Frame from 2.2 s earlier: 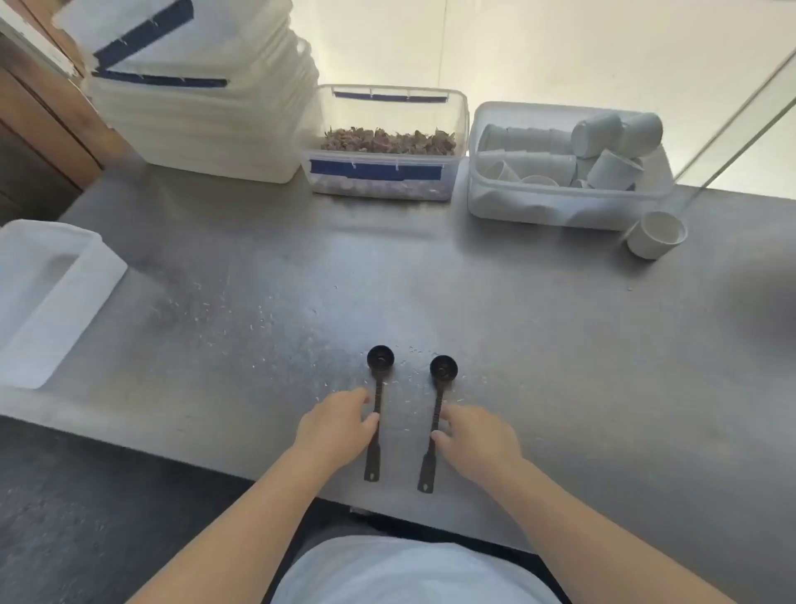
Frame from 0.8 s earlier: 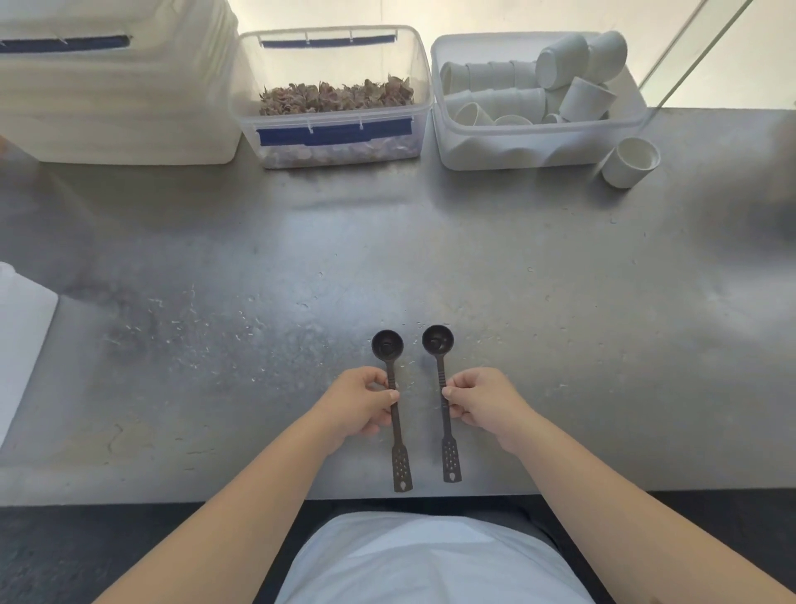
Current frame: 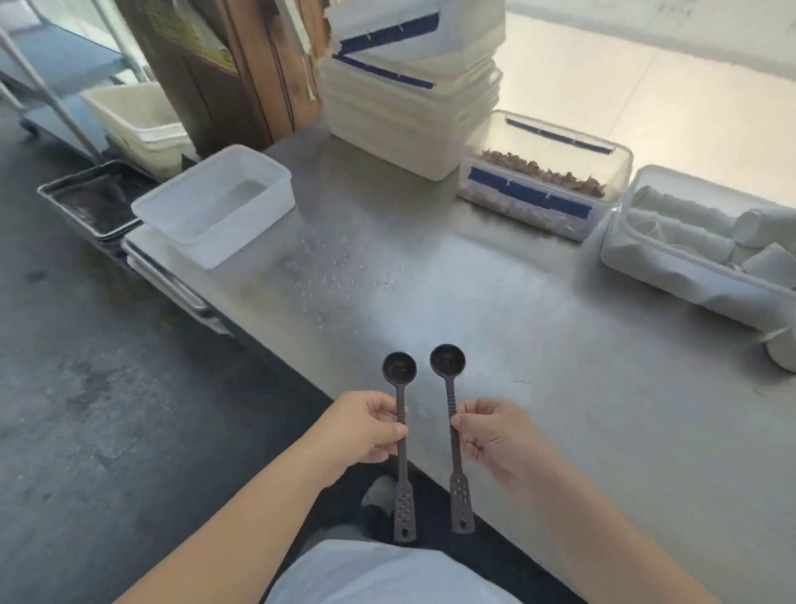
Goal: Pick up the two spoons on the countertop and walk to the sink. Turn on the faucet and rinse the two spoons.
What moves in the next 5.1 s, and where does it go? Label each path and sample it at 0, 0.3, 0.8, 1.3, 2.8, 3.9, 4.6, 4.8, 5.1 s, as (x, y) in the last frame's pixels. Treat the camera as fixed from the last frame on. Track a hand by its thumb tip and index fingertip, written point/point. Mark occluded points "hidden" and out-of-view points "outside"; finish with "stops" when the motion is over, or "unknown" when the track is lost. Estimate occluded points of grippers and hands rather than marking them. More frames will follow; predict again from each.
dark brown long-handled spoon: (402, 442) (296, 520) outside outside hidden outside outside outside outside
dark brown long-handled spoon: (455, 438) (348, 496) outside outside hidden outside outside outside outside
left hand: (404, 431)/(407, 418) (296, 498)/(300, 485) outside outside unknown
right hand: (448, 425)/(452, 425) (347, 485)/(347, 487) (6, 595)/outside outside unknown

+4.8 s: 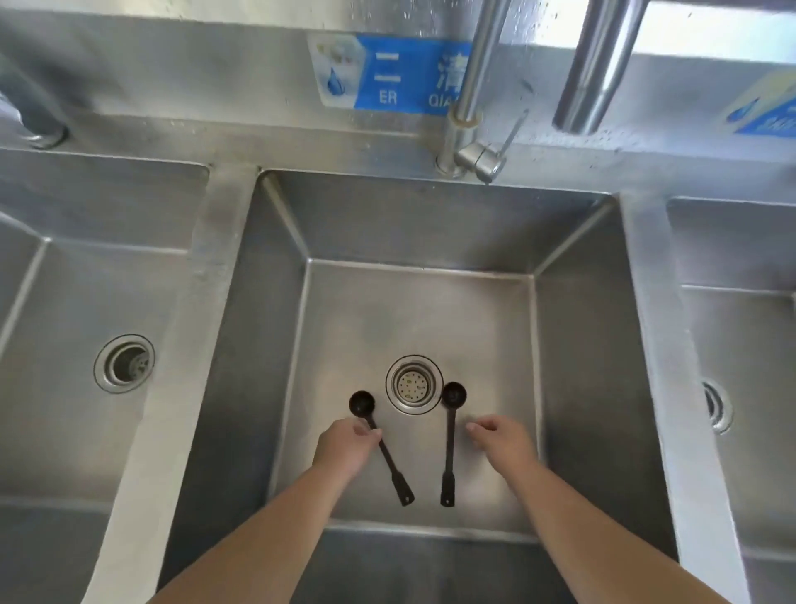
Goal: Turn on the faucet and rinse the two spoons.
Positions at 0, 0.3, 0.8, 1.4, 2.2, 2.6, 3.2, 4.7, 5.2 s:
dark brown long-handled spoon: (450, 443) (450, 443) (450, 443) (450, 443) (450, 443) (450, 443) (450, 443) (474, 460) (503, 455)
left hand: (381, 428)/(373, 444) (442, 251)/(413, 238) (469, 130)/(464, 132) (456, 132)/(465, 125) (460, 134)/(465, 124) (468, 138)/(465, 125) (470, 227)/(442, 189) (460, 390)/(465, 385) (471, 376)/(490, 377)
right hand: (467, 424)/(466, 428) (510, 239)/(518, 236) (486, 143)/(481, 161) (498, 147)/(490, 163) (494, 153)/(485, 175) (496, 151)/(484, 166) (485, 203)/(477, 219) (470, 426)/(457, 432) (497, 431)/(474, 421)

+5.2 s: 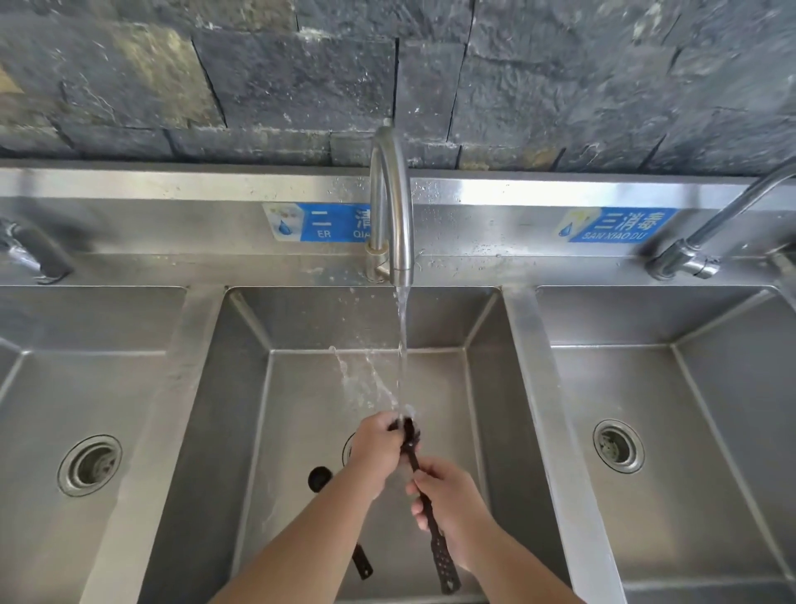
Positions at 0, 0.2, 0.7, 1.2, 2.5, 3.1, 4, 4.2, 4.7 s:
dark brown long-handled spoon: (427, 502) (428, 504) (430, 485) (418, 437) (414, 349) (396, 343) (389, 350) (429, 374) (441, 382)
left hand: (401, 438)/(415, 436) (403, 447)/(419, 425) (400, 414)/(421, 399) (402, 416)/(407, 372) (393, 326)/(403, 329) (378, 330)/(381, 334) (371, 340)/(371, 336) (399, 352)/(400, 345) (416, 343)/(410, 333)
right hand: (420, 481)/(400, 475) (420, 483)/(402, 477) (421, 461)/(413, 468) (411, 423)/(402, 434) (455, 378)/(438, 371) (456, 367)/(454, 355) (449, 380)/(447, 361) (479, 417)/(481, 399) (492, 438)/(501, 426)

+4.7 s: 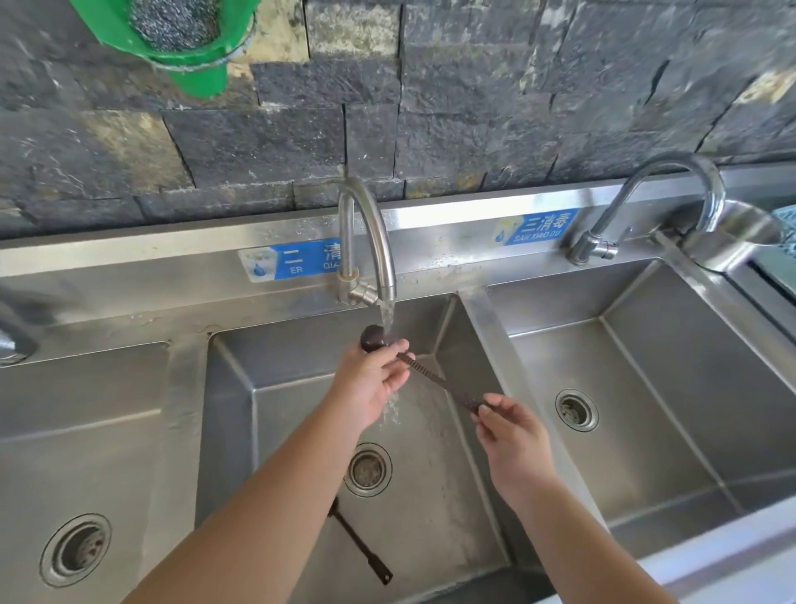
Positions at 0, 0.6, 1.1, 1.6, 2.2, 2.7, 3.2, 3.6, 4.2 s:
dark brown long-handled spoon: (430, 375) (326, 318) (411, 376) (617, 414) (588, 456) (578, 459) (575, 445) stops
left hand: (403, 347)/(396, 340) (271, 306)/(278, 301) (369, 372)/(370, 370) (603, 390)/(609, 386) (589, 442)/(585, 437) (581, 443)/(568, 442) (530, 389)/(519, 372) (343, 502)/(349, 498) (323, 504)/(321, 488)
right hand: (479, 413)/(484, 400) (389, 333)/(389, 323) (458, 394)/(453, 384) (625, 437)/(626, 430) (598, 458)/(603, 460) (587, 459)/(587, 461) (535, 391)/(525, 374) (376, 510)/(376, 499) (332, 510)/(340, 516)

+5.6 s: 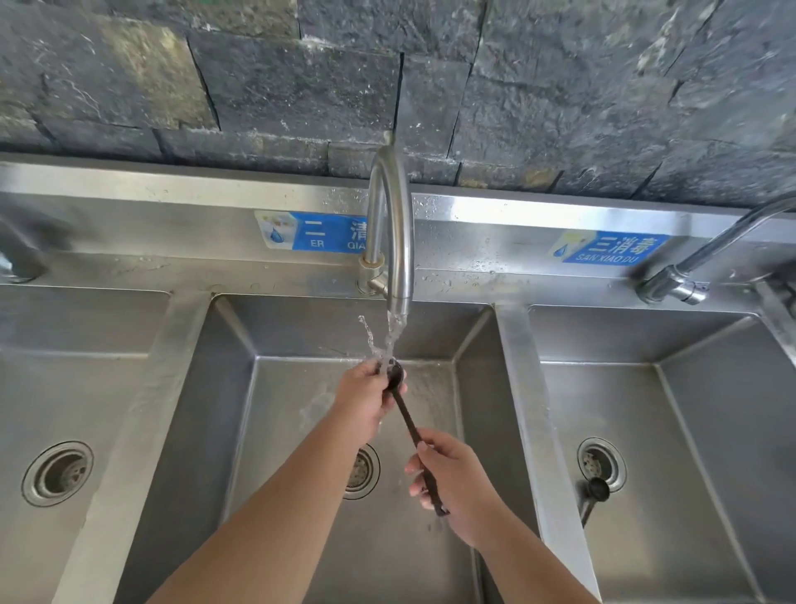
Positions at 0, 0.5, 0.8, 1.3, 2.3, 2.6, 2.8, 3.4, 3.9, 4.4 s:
dark brown long-handled spoon: (415, 436) (401, 418) (387, 379) (372, 326) (409, 438) (396, 412) (385, 361) (365, 297) (411, 434) (526, 519)
left hand: (389, 380)/(399, 368) (378, 372)/(384, 364) (381, 360)/(390, 356) (370, 324)/(380, 317) (394, 375)/(393, 353) (387, 368)/(392, 358) (380, 353)/(388, 340) (370, 319)/(383, 304) (402, 424)/(416, 413) (540, 500)/(539, 489)
right hand: (418, 450)/(405, 438) (403, 434)/(393, 438) (386, 390)/(377, 395) (372, 333)/(361, 333) (405, 478)/(403, 451) (394, 455)/(390, 427) (384, 403)/(378, 371) (368, 330)/(357, 313) (409, 464)/(407, 448) (534, 525)/(524, 524)

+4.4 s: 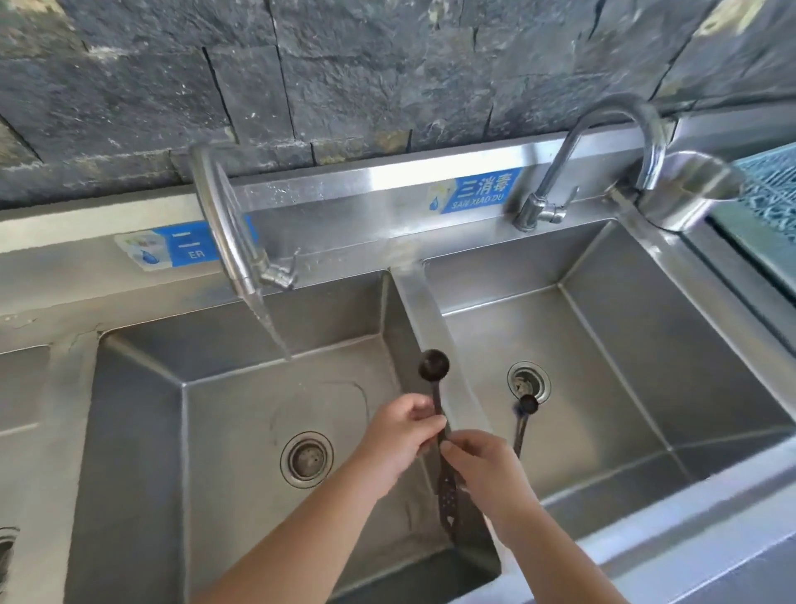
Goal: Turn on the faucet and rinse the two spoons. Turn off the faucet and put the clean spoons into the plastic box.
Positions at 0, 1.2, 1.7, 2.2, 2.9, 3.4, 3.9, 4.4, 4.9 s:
dark brown long-handled spoon: (442, 442) (498, 420) (503, 427) stops
left hand: (441, 421)/(441, 413) (492, 416)/(491, 409) (519, 376)/(498, 365) (369, 358)/(343, 329) (255, 305)/(259, 253) (259, 305)/(265, 251) (284, 355)/(278, 307) (413, 401)/(408, 382) (551, 401)/(548, 401)
right hand: (440, 443)/(429, 445) (507, 430)/(506, 434) (525, 402)/(515, 407) (385, 363)/(386, 317) (252, 302)/(259, 282) unknown

